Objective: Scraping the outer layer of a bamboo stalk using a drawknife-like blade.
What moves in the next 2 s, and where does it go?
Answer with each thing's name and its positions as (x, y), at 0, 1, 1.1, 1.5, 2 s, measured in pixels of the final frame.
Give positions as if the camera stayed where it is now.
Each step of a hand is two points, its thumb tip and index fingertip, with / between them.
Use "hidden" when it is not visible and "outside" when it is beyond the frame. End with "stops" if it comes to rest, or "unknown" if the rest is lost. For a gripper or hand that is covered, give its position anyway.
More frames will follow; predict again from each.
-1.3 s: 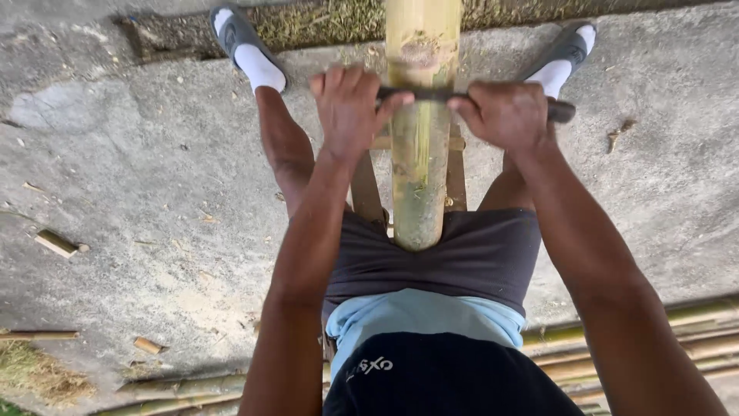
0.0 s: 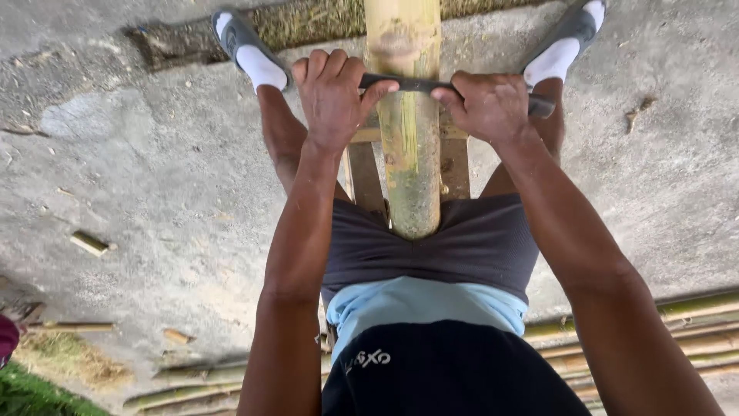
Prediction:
dark metal scraping blade: (425, 86) (430, 61) (430, 70) (434, 174) (436, 55)
left hand: (400, 87)/(360, 77) (411, 64)/(365, 55) (410, 73)/(368, 66) (416, 180)/(381, 180) (416, 58)/(373, 47)
right hand: (434, 88)/(464, 99) (444, 68)/(475, 77) (445, 80)/(473, 88) (442, 177)/(467, 177) (446, 63)/(475, 73)

